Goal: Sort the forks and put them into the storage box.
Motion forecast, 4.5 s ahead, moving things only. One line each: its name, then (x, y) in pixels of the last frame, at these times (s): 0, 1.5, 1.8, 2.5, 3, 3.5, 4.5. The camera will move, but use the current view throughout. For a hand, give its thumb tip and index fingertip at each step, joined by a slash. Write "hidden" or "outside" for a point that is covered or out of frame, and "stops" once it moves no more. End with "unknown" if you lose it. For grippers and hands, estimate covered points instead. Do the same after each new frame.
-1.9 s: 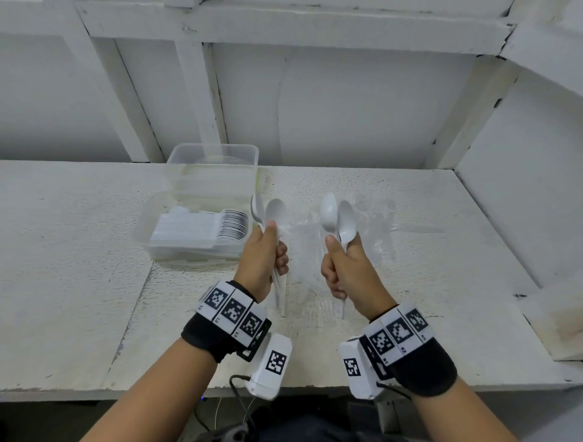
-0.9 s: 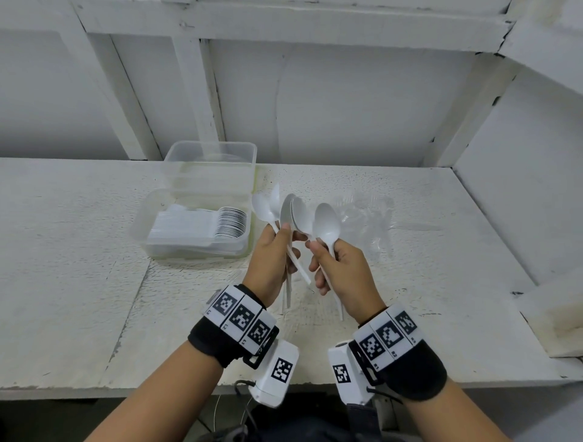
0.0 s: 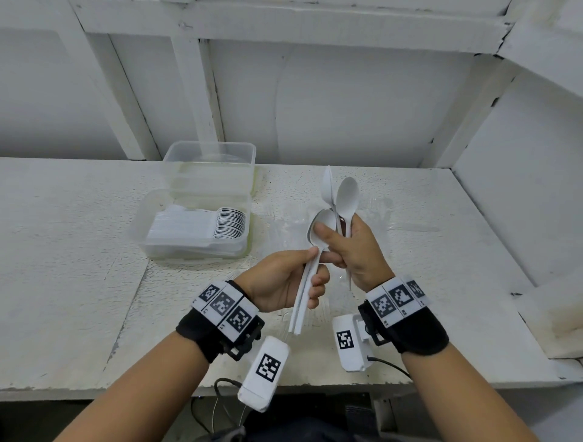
bunch of white plastic spoons: (313, 257) (294, 248) (290, 251) (287, 250) (270, 255) (230, 236) (185, 196)
left hand: (324, 246)/(344, 261) (298, 235)/(313, 242) (294, 236)/(308, 242) (298, 245)/(307, 252) (281, 264)/(276, 253) (234, 239)/(224, 244) (190, 217)/(187, 232)
right hand: (317, 223)/(324, 221) (303, 235)/(304, 253) (324, 227)/(321, 222) (311, 219)/(300, 227) (277, 253)/(270, 237) (245, 238)/(247, 235) (195, 194)/(198, 187)

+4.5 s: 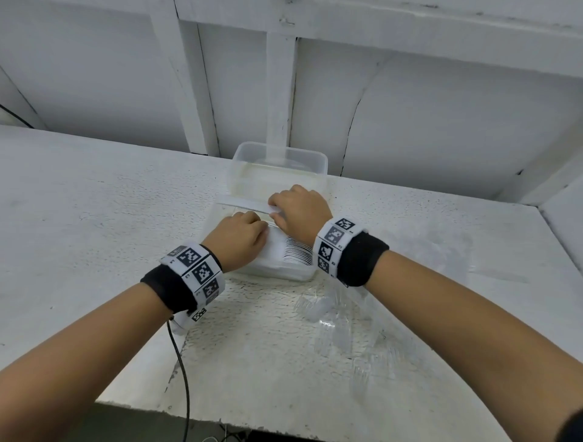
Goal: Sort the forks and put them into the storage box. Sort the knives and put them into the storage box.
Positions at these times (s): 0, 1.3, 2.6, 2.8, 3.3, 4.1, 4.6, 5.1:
bunch of white plastic spoons: (260, 210) (256, 216) (283, 229) stops
bunch of clear plastic forks: hidden hidden (332, 318) (320, 312) (284, 282) (275, 275) (312, 326) (319, 326)
bunch of clear plastic forks: hidden hidden (353, 325) (353, 325) (348, 320) (341, 312) (451, 264) (389, 291)
left hand: (264, 234)/(253, 245) (223, 209)/(219, 197) (319, 307)/(313, 310) (314, 301)/(310, 304) (275, 258)/(279, 270) (294, 264)/(298, 255) (325, 345)/(331, 300) (328, 340)/(325, 312)
right hand: (270, 209)/(270, 199) (282, 217)/(278, 217) (411, 337)/(399, 324) (397, 333)/(383, 320) (323, 321)/(305, 298) (339, 310)/(329, 298) (426, 251)/(431, 256) (376, 302)/(368, 268)

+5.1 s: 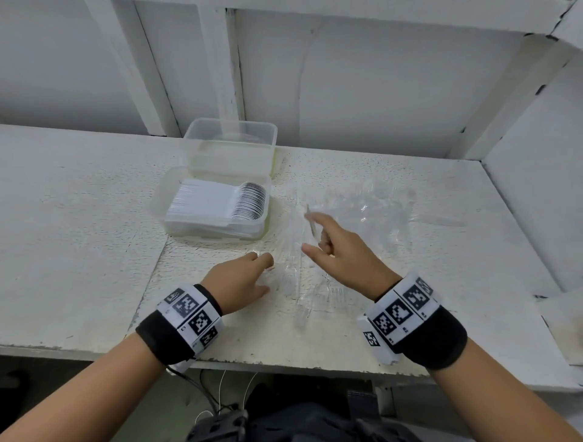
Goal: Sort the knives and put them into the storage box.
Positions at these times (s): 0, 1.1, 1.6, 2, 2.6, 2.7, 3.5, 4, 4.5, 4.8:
bunch of clear plastic forks: (266, 273) (198, 219) (275, 272) (279, 273) (201, 232) (196, 236) (222, 238) (262, 237) (278, 240) (280, 252)
bunch of clear plastic forks: (314, 230) (280, 267) (350, 208) (346, 231) (290, 263) (281, 261) (309, 195) (317, 204) (320, 207) (314, 211)
left hand: (272, 284)/(271, 262) (210, 199)/(209, 210) (284, 283)/(280, 263) (289, 275)/(285, 268) (203, 191)/(210, 205) (198, 197)/(207, 209) (241, 205)/(250, 210) (284, 210)/(296, 213) (278, 192)/(299, 223) (289, 187)/(313, 234)
right hand: (304, 240)/(297, 213) (268, 267)/(271, 264) (350, 194)/(341, 207) (327, 237)/(321, 226) (287, 267)/(269, 256) (284, 264)/(268, 254) (286, 193)/(279, 193) (292, 200)/(288, 202) (301, 195)/(299, 202) (292, 198)/(287, 208)

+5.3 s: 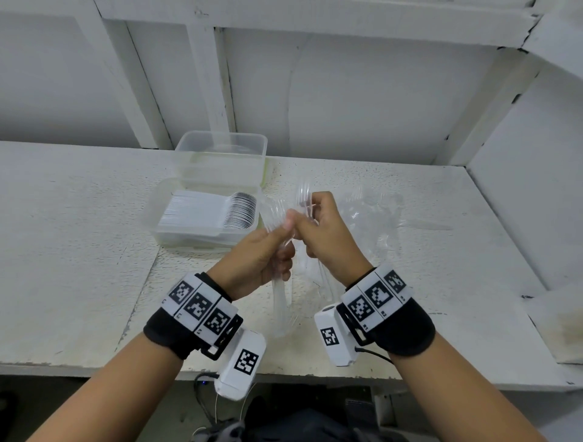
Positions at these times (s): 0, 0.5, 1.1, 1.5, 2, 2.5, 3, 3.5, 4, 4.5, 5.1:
bunch of clear plastic forks: (279, 255) (280, 250) (284, 254) (269, 236) (267, 217) (250, 176) (232, 131) (215, 122) (214, 162) (221, 169) (221, 169)
bunch of clear plastic forks: (310, 223) (291, 247) (284, 254) (269, 236) (267, 217) (251, 177) (233, 132) (215, 124) (215, 163) (219, 171) (219, 171)
left hand: (297, 213)/(309, 236) (282, 218)/(302, 227) (272, 218)/(290, 224) (256, 198)/(273, 202) (271, 191)/(275, 194) (245, 124)/(245, 152) (217, 107)/(225, 118) (202, 99)/(209, 119) (175, 144)/(169, 155) (179, 153)/(179, 160) (167, 131)/(168, 140)
right hand: (288, 208)/(298, 203) (288, 225)/(280, 226) (278, 227)/(280, 237) (263, 249)/(268, 243) (266, 242)/(272, 241) (254, 192)/(257, 205) (251, 143)/(248, 128) (232, 127)/(227, 122) (226, 164)/(232, 162) (221, 165)/(217, 170) (228, 139)/(228, 147)

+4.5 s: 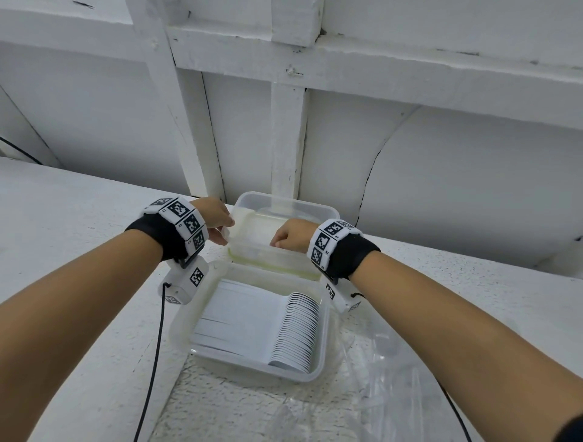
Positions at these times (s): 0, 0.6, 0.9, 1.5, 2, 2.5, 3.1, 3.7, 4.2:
bunch of clear plastic forks: hidden (293, 426) (293, 426) (295, 418) (260, 399) (165, 434) (358, 425) outside (316, 422)
bunch of clear plastic forks: hidden hidden hidden hidden outside outside (471, 433) outside outside
left hand: (233, 221)/(230, 228) (224, 206)/(224, 213) (238, 262)/(238, 278) (295, 439)/(292, 393) (252, 395)/(258, 398) (182, 369)/(183, 380) (376, 433)/(372, 411) outside (329, 439)/(331, 420)
right hand: (279, 243)/(272, 245) (296, 222)/(293, 226) (331, 274)/(319, 270) (372, 431)/(352, 410) outside/(324, 416) (301, 437)/(291, 410) outside outside outside

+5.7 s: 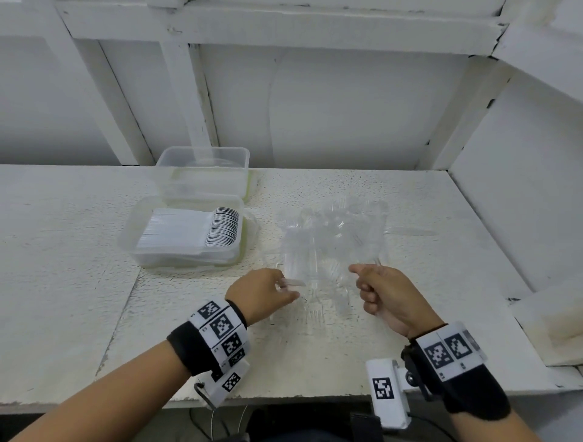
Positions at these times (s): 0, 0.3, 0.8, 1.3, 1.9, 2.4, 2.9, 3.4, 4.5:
bunch of clear plastic forks: (290, 283) (291, 284) (255, 257) (247, 244) (227, 243) (218, 246) (261, 269) (264, 270) (267, 251)
bunch of clear plastic forks: (357, 272) (360, 265) (327, 267) (347, 255) (317, 251) (364, 216) (312, 220) (308, 228) (301, 238)
left hand: (299, 287)/(286, 289) (296, 292)/(285, 294) (263, 273)/(256, 276) (255, 256)/(251, 263) (250, 226)/(246, 231) (229, 226)/(234, 239) (273, 260)/(278, 271) (271, 256)/(286, 263) (258, 206)/(275, 227)
right hand: (354, 268)/(349, 270) (355, 261)/(346, 274) (318, 280)/(331, 281) (323, 243)/(307, 252) (305, 238)/(301, 246) (347, 217)/(364, 203) (300, 240)/(299, 228) (298, 245)/(301, 244) (286, 252)/(289, 261)

